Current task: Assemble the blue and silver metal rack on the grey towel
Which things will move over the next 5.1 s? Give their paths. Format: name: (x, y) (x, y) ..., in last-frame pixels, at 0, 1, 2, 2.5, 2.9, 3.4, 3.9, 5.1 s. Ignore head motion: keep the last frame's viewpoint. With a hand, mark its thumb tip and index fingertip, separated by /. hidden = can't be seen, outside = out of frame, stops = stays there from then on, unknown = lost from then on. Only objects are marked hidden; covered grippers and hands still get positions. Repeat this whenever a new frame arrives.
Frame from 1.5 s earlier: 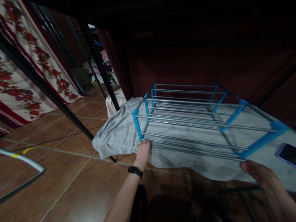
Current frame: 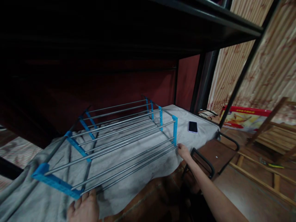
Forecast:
left hand: (91, 201)/(94, 194) (112, 210)/(121, 186) (113, 205)/(120, 181) (115, 199)/(120, 180) (115, 198)/(121, 180) (113, 202)/(119, 182) (52, 221)/(62, 207) (100, 204)/(111, 183)
right hand: (179, 149)/(176, 146) (179, 153)/(176, 146) (179, 152)/(175, 150) (179, 151)/(175, 149) (179, 150)/(176, 150) (177, 155)/(176, 153) unknown

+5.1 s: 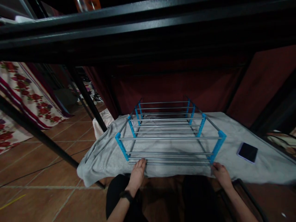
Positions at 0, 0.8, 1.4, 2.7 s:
left hand: (139, 171)/(146, 161) (144, 167)/(148, 165) (140, 164)/(143, 163) (131, 160)/(132, 157)
right hand: (213, 167)/(212, 165) (212, 167)/(215, 166) (223, 169)/(224, 167) (216, 163)/(218, 163)

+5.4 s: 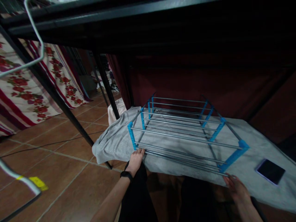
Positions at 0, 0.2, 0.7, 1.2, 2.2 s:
silver metal rod: (179, 162) (181, 162) (179, 163) (166, 157) (205, 167)
left hand: (140, 154)/(144, 152) (140, 154)/(144, 150) (137, 149)/(137, 146) (157, 149)/(155, 147) (159, 161)/(169, 156)
right hand: (230, 179)/(234, 179) (230, 178)/(232, 178) (232, 180)/(232, 181) (221, 191)/(219, 189) (233, 175)/(231, 173)

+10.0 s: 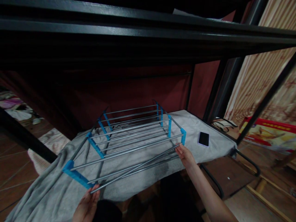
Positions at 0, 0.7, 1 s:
silver metal rod: (142, 165) (145, 166) (149, 165)
left hand: (94, 193)/(92, 189) (95, 188)/(94, 184) (93, 180)/(92, 175)
right hand: (180, 145)/(180, 145) (185, 149)/(189, 148) (187, 157)/(190, 154)

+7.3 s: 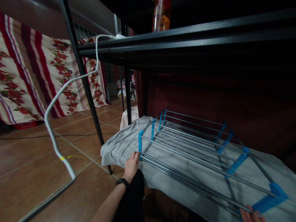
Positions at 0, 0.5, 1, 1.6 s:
silver metal rod: (180, 175) (177, 173) (180, 172) (182, 169)

